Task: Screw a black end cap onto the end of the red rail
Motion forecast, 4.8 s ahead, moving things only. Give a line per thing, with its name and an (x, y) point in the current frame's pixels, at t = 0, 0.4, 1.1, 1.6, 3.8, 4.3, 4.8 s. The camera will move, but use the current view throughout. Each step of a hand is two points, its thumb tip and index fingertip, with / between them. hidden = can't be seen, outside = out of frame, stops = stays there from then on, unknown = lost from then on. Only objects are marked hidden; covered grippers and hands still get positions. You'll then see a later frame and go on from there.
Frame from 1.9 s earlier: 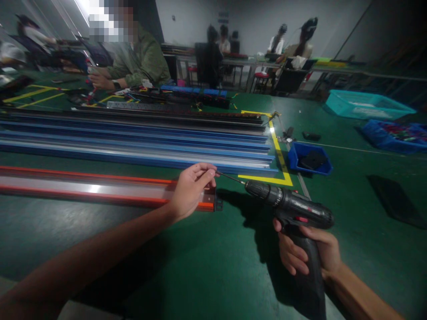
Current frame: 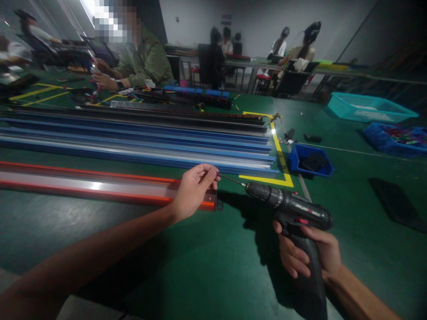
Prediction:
black cordless drill: (297, 214) (297, 215) (313, 205) (316, 201) (299, 201) stops
left hand: (220, 170)/(217, 173) (219, 173)/(218, 173) (228, 183)/(230, 179) (231, 193)/(236, 185) (225, 210)/(227, 179) (227, 214)/(228, 179) (224, 174)/(223, 182)
right hand: (298, 225)/(279, 231) (299, 225)/(279, 232) (322, 217)/(296, 224) (321, 213)/(303, 221) unknown

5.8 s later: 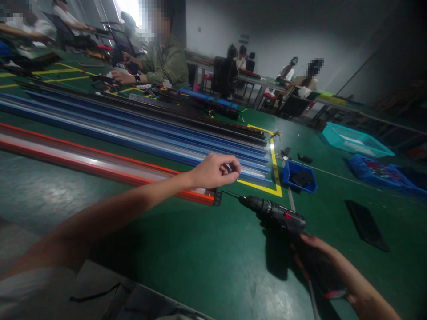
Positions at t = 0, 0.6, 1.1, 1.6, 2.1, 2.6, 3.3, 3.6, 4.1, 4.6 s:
black cordless drill: (286, 220) (283, 215) (285, 213) (286, 206) (293, 219) (289, 227) (289, 222) (288, 220) (288, 216) (290, 216)
small black screw: hidden hidden hidden hidden (221, 180) (219, 172) (220, 173) (220, 174) (222, 179) (221, 178)
left hand: (236, 174)/(235, 174) (223, 171)/(221, 171) (222, 170)/(219, 173) unknown
right hand: (298, 231)/(288, 242) (295, 224)/(278, 223) (289, 215)/(277, 215) (296, 233)/(274, 216) (295, 247)/(271, 236) (287, 258)/(264, 242) (286, 254)/(265, 240) (289, 250)/(264, 233) (294, 239)/(275, 239) (293, 234)/(277, 238)

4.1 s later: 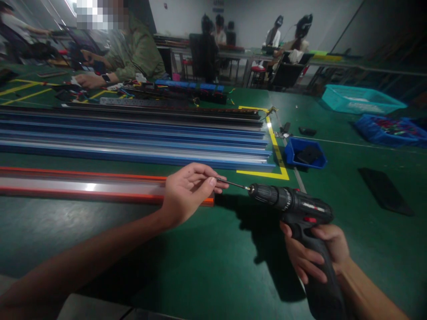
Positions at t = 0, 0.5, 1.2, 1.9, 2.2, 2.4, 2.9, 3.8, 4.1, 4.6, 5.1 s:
black cordless drill: (302, 209) (303, 207) (313, 200) (306, 202) (306, 204) (305, 204) (303, 207) (301, 208) (299, 209) (295, 205) (297, 209)
small black screw: (216, 179) (217, 174) (226, 172) (222, 193) (221, 197) (220, 199) (220, 203) (219, 203) hidden hidden hidden
left hand: (221, 178)/(214, 177) (221, 188)/(218, 160) (214, 209)/(219, 189) (212, 205)/(219, 189) (212, 206)/(219, 188) (212, 206)/(219, 188) (212, 206)/(219, 189) (213, 204)/(216, 194) (211, 205)/(215, 193) (218, 187)/(215, 191) (218, 188)/(214, 192)
right hand: (311, 231)/(289, 233) (310, 224)/(291, 231) (314, 224)/(293, 218) (307, 218)/(296, 227) (307, 222)/(295, 229) (306, 224)/(295, 231) (306, 226)/(294, 233) (301, 227)/(289, 236) (307, 229)/(282, 230) (300, 226)/(277, 226) (298, 235)/(284, 234)

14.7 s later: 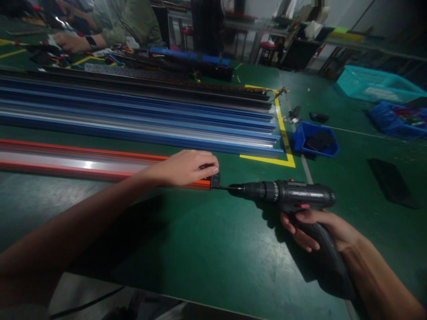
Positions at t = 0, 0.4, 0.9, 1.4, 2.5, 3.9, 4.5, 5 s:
right hand: (297, 216)/(287, 224) (297, 215)/(287, 225) (296, 216)/(288, 225) (296, 216)/(288, 223) (297, 216)/(287, 223) (298, 217)/(278, 215) (298, 219)/(288, 226) (297, 218)/(288, 228)

